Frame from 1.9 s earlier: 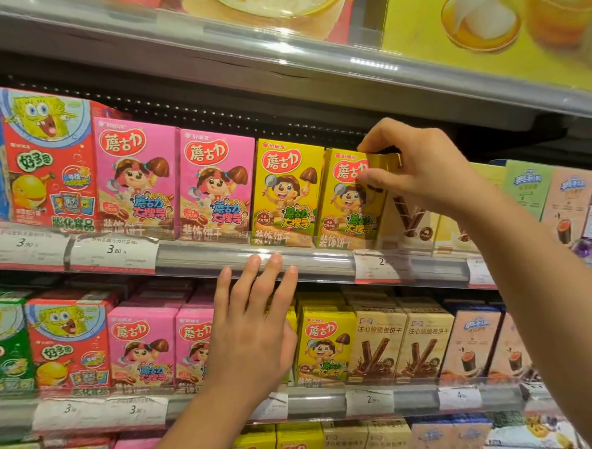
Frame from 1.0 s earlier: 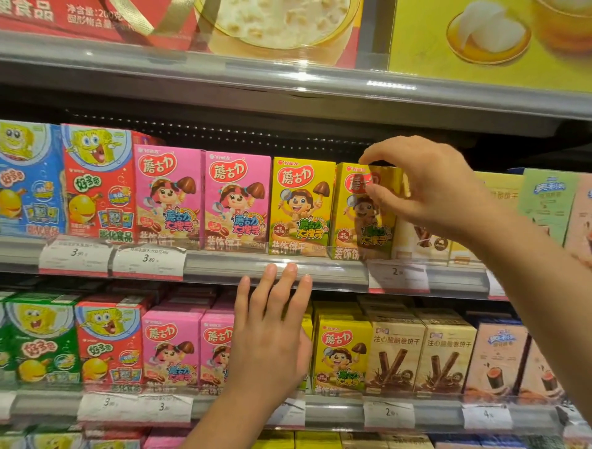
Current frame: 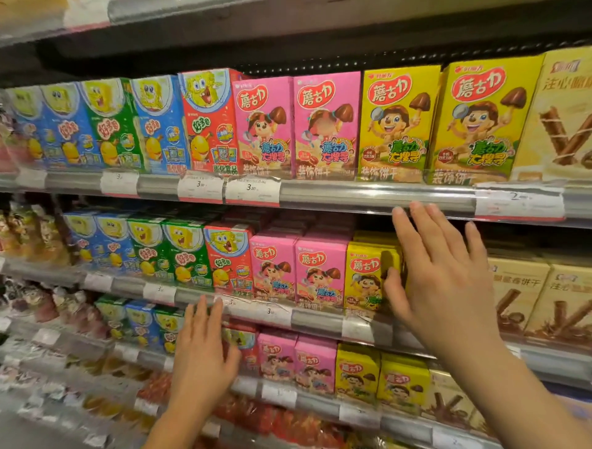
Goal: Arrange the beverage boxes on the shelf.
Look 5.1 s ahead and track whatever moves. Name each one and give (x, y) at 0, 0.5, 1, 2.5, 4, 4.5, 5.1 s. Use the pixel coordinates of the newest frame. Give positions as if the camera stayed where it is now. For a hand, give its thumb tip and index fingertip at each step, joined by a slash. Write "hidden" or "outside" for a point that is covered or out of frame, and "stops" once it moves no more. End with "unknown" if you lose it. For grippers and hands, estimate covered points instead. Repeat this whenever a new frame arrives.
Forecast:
green SpongeBob snack box: (151, 248) (151, 248) (151, 248) (151, 248) (137, 268) (142, 261) (143, 262)
left hand: (234, 340)/(217, 299) (205, 356)/(199, 310) (194, 354)/(193, 307) (95, 333)/(103, 305) (55, 242)/(74, 223) (70, 231)/(81, 219) (69, 230)/(76, 217)
right hand: (396, 270)/(404, 214) (289, 360)/(303, 316) (223, 360)/(237, 315) (156, 344)/(178, 302) (136, 351)/(172, 313) (135, 203)/(139, 177) (150, 129)/(154, 102)

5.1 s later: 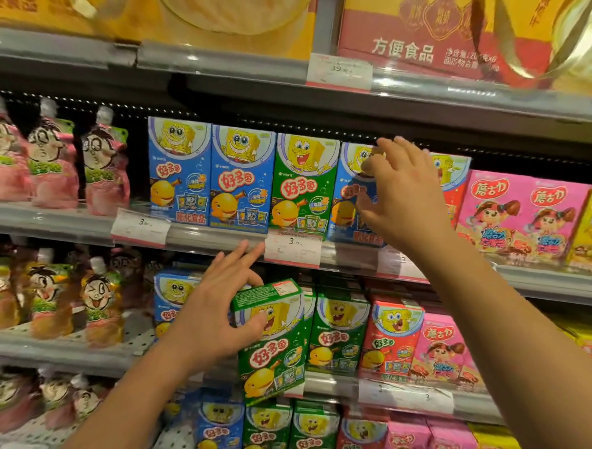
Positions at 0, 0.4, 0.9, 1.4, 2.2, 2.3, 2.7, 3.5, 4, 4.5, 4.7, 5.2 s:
green SpongeBob snack box: (271, 343) (272, 341) (276, 345) (288, 338) (320, 346) (323, 346) (347, 354) (341, 343) (398, 219) (395, 176) (387, 185) (379, 183)
blue SpongeBob snack box: (352, 194) (358, 194) (378, 187) (349, 370) (311, 422) (310, 423) (293, 416) (304, 425) (302, 310) (289, 311) stops
left hand: (265, 316)/(262, 295) (267, 316)/(263, 296) (271, 318)/(267, 296) (281, 317)/(275, 296) (322, 431)/(297, 315) (323, 429)/(297, 312) (301, 398)/(288, 331) (315, 435)/(306, 356) (316, 305)/(305, 225) (312, 311)/(303, 242) (310, 314)/(304, 252) (307, 316)/(304, 263)
right hand: (359, 198)/(367, 171) (372, 187)/(382, 149) (388, 182)/(405, 129) (371, 335)/(365, 295) (355, 351)/(342, 323) (355, 356)/(342, 330) (374, 331)/(367, 313) (355, 337)/(371, 317) (439, 209)/(445, 166) (429, 156)/(435, 117) (413, 165)/(416, 128) (398, 159)/(399, 123)

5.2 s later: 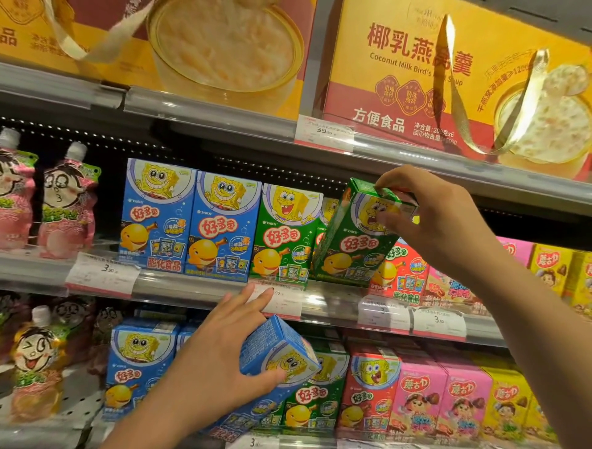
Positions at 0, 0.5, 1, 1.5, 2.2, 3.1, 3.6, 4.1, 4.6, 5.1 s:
green SpongeBob snack box: (361, 237) (346, 247) (346, 246) (344, 244) (346, 244) (346, 244) (346, 244) (346, 244) hidden hidden
blue SpongeBob snack box: (270, 374) (270, 376) (271, 375) (270, 375) (270, 376) (271, 387) outside outside outside outside
red SpongeBob snack box: (402, 271) (402, 271) (402, 271) (402, 271) (406, 257) (396, 262) (396, 262) (396, 262) hidden hidden
left hand: (292, 379)/(289, 318) (291, 381)/(288, 319) (291, 380)/(286, 330) (290, 381)/(287, 329) (291, 379)/(286, 329) (294, 374)/(278, 288) (227, 431)/(232, 399) outside outside outside
right hand: (379, 217)/(380, 185) (356, 216)/(353, 192) (359, 219)/(354, 195) (364, 216)/(360, 186) (392, 225)/(386, 202) (327, 364)/(314, 295) (294, 438)/(283, 387) outside outside outside

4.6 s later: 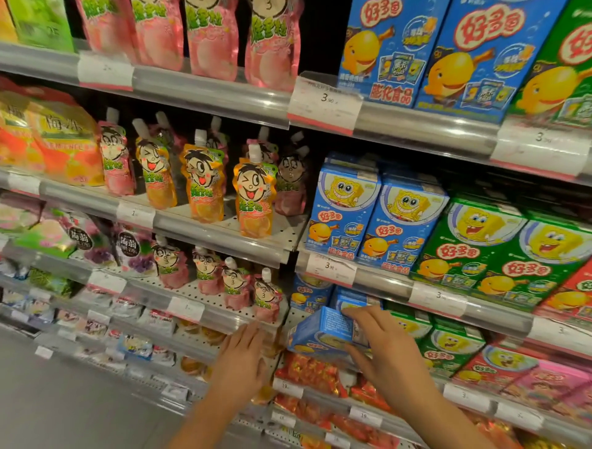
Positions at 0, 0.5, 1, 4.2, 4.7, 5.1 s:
blue SpongeBob snack box: (322, 336) (299, 317) (302, 305) (310, 305) stops
red and gold candy bag: (313, 375) (313, 375) (313, 375) (371, 427) (355, 428) (341, 433)
red and gold candy bag: hidden hidden hidden (469, 432) outside outside
left hand: (258, 371)/(261, 347) (256, 381)/(259, 340) (259, 371)/(258, 324) (330, 436)/outside (314, 435)/outside (304, 438)/outside
right hand: (346, 351)/(344, 315) (314, 336)/(315, 302) (325, 328)/(315, 293) (499, 429)/(496, 431) outside outside

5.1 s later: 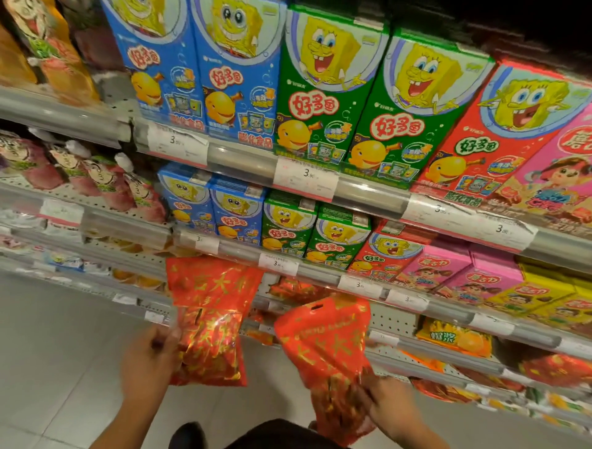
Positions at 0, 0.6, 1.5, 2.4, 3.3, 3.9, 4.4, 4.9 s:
red and gold candy bag: (210, 320) (157, 334) (95, 375) (225, 342) (404, 358) (414, 337) (404, 328) (395, 320)
red and gold candy bag: (331, 366) (254, 312) (221, 263) (241, 274) stops
left hand: (179, 326)/(177, 341) (121, 352)/(125, 370) (40, 409)/(45, 426) (196, 350)/(193, 365) (401, 351)/(380, 342) (409, 314)/(401, 316) unknown
right hand: (354, 381)/(356, 384) (278, 321)/(282, 332) (245, 259)/(236, 268) (220, 354)/(240, 336) (413, 363)/(412, 351) (432, 331)/(429, 331) unknown

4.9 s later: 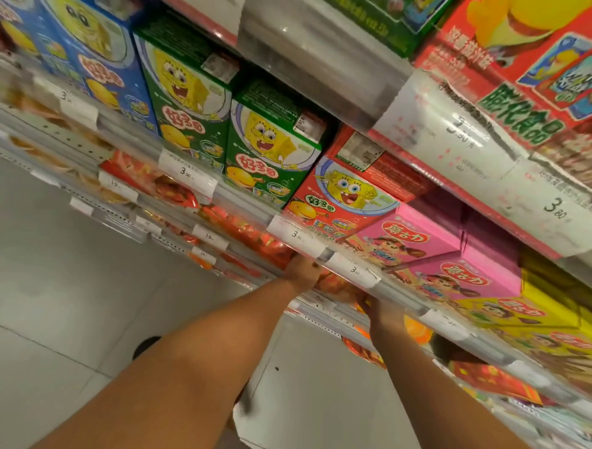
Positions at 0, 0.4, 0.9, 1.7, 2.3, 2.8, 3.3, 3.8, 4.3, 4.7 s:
left hand: (324, 261)/(319, 247) (313, 280)/(310, 258) (231, 299)/(249, 270) (224, 243)/(235, 204) (237, 237)/(234, 209) (253, 293)/(267, 278) (253, 290)/(272, 273) stops
right hand: (362, 300)/(362, 296) (350, 296)/(355, 292) (312, 331)/(322, 294) (291, 284)/(307, 255) (268, 308)/(281, 288) (261, 304)/(278, 283) (325, 334)/(320, 333) (357, 320)/(371, 330) (358, 325)/(368, 331) (363, 325)/(364, 329)

